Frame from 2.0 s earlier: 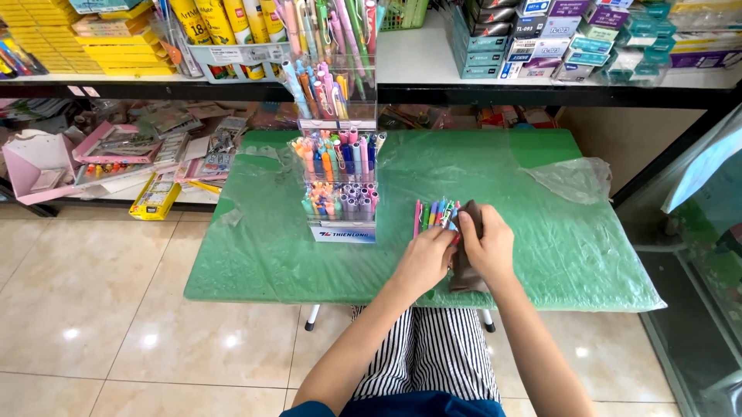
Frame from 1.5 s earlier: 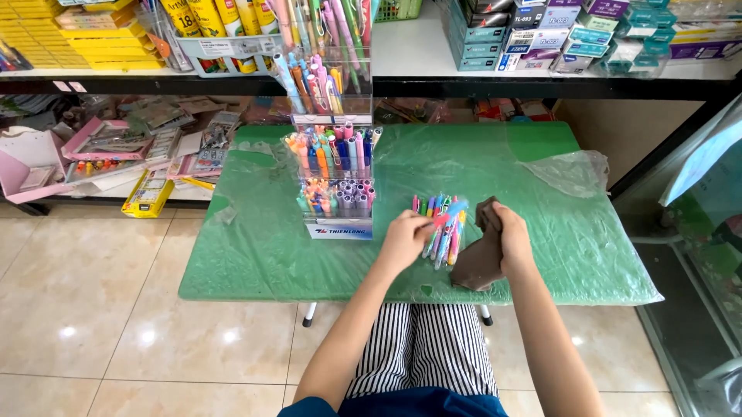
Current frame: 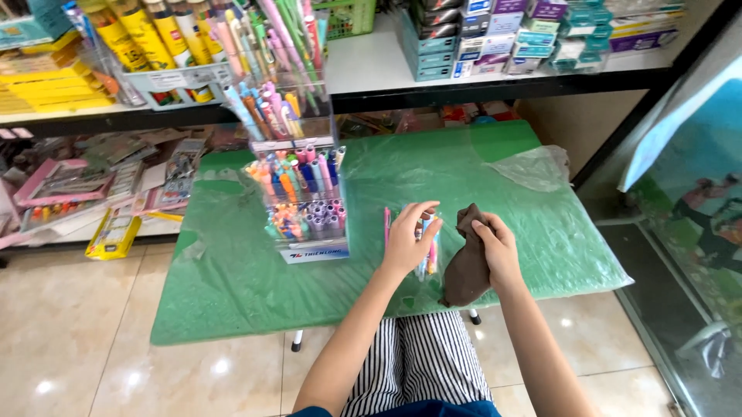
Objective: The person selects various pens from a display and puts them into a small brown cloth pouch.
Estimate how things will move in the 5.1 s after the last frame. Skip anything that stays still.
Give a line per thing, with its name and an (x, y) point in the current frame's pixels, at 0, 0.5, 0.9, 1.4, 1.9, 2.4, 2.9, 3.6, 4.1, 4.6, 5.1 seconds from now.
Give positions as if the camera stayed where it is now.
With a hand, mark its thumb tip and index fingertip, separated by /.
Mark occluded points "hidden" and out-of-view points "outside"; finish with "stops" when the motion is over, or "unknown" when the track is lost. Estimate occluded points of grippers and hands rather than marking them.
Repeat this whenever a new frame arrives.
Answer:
brown cloth pouch: (466, 262) (515, 275) (540, 277) (574, 282) (578, 282) (579, 282) (575, 278) (519, 253) (391, 243) (280, 287) (227, 315)
left hand: (439, 223)/(436, 203) (501, 238)/(498, 207) (527, 237)/(525, 205) (567, 240)/(569, 209) (571, 238)/(572, 209) (572, 240)/(574, 211) (563, 236)/(564, 208) (495, 218)/(493, 187) (352, 227)/(340, 197) (220, 281)/(194, 254) (163, 317)/(139, 298)
right hand: (476, 223)/(471, 215) (538, 236)/(532, 226) (571, 240)/(564, 231) (611, 250)/(605, 241) (615, 252)/(609, 243) (619, 252)/(613, 242) (612, 247)/(608, 237) (541, 216)/(535, 209) (395, 202)/(387, 195) (265, 250)/(259, 242) (204, 283)/(200, 277)

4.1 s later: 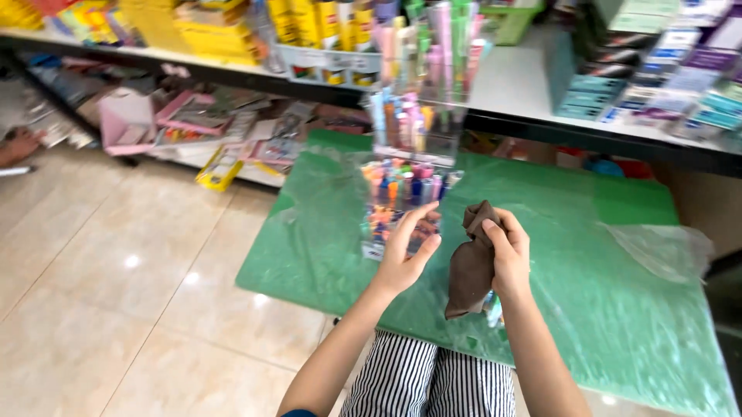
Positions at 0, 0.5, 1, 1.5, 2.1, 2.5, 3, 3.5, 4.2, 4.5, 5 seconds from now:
brown cloth pouch: (471, 264) (350, 273) (295, 280) (312, 264) (323, 258) (318, 260) (313, 262) (316, 260) (320, 254) (316, 253) (398, 219)
left hand: (439, 238)/(435, 204) (301, 250)/(286, 218) (245, 265)/(230, 240) (268, 253)/(254, 229) (282, 242)/(270, 218) (276, 243)/(263, 220) (270, 248)/(255, 223) (283, 234)/(270, 210) (315, 216)/(300, 190) (312, 235)/(298, 210) (348, 197)/(342, 172)
right hand: (488, 223)/(481, 213) (347, 233)/(342, 223) (284, 244)/(281, 237) (302, 231)/(303, 223) (316, 222)/(319, 214) (310, 225)/(312, 216) (303, 227)/(304, 218) (308, 226)/(308, 216) (335, 216)/(338, 202) (327, 218)/(329, 206) (402, 164)/(392, 161)

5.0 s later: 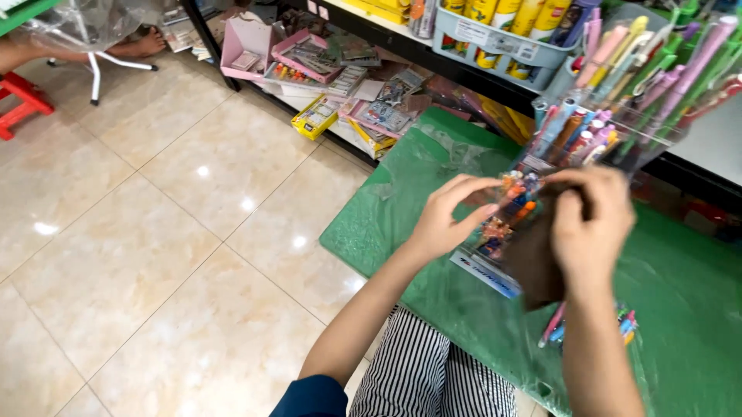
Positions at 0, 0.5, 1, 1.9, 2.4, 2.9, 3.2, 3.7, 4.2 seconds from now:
brown cloth pouch: (538, 249) (618, 303) (623, 213) (415, 222) (347, 235) (351, 238) (353, 235) (350, 232) (358, 235)
cream pen with white clip: (595, 154) (595, 154) (595, 150) (384, 182) (336, 196) (343, 195) (348, 195) (345, 201) (349, 208)
left hand: (494, 209)/(499, 181) (549, 273)/(557, 258) (570, 201)/(575, 158) (381, 207)/(386, 189) (330, 213)/(335, 217) (337, 212)/(339, 214) (339, 218)/(339, 218) (338, 221)/(335, 224) (343, 221)/(341, 228)
right hand: (567, 192)/(557, 185) (603, 222)/(614, 246) (606, 146)/(622, 138) (398, 160)/(405, 156) (354, 191)/(348, 176) (352, 202)/(350, 185) (341, 209)/(344, 191) (341, 193)/(349, 181) (368, 179)/(358, 188)

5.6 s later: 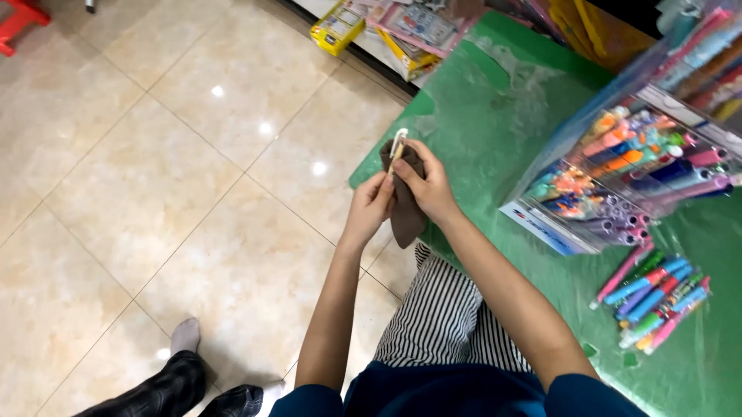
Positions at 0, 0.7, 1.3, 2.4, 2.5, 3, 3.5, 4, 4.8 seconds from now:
brown cloth pouch: (405, 199) (499, 230) (567, 280) (526, 261) (518, 261) (507, 267) (478, 258) (418, 194) (389, 215)
cream pen with white clip: (395, 154) (500, 188) (575, 235) (543, 208) (545, 209) (511, 206) (467, 190) (383, 171) (371, 189)
left hand: (389, 178)/(393, 194) (481, 213)/(479, 204) (578, 238)/(582, 225) (550, 213)/(554, 207) (549, 214)/(555, 210) (516, 188)/(521, 187) (468, 189)/(476, 195) (378, 178)/(394, 188) (367, 199)/(371, 204)
right hand: (396, 162)/(395, 144) (492, 205)/(502, 180) (552, 256)/(582, 231) (530, 245)/(544, 212) (517, 244)/(534, 214) (500, 248)/(508, 230) (465, 241)/(476, 222) (430, 179)/(428, 157) (380, 166)/(378, 172)

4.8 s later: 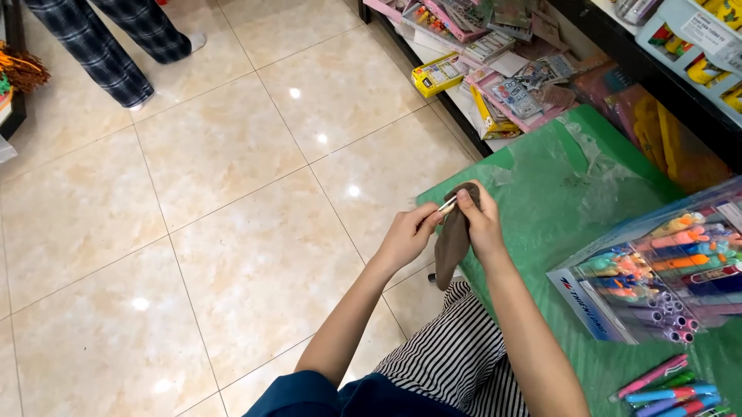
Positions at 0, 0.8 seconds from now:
brown cloth pouch: (453, 235) (476, 225)
left hand: (440, 214)/(439, 221) (477, 223)/(464, 203)
right hand: (462, 190)/(456, 196) (529, 178)/(529, 161)

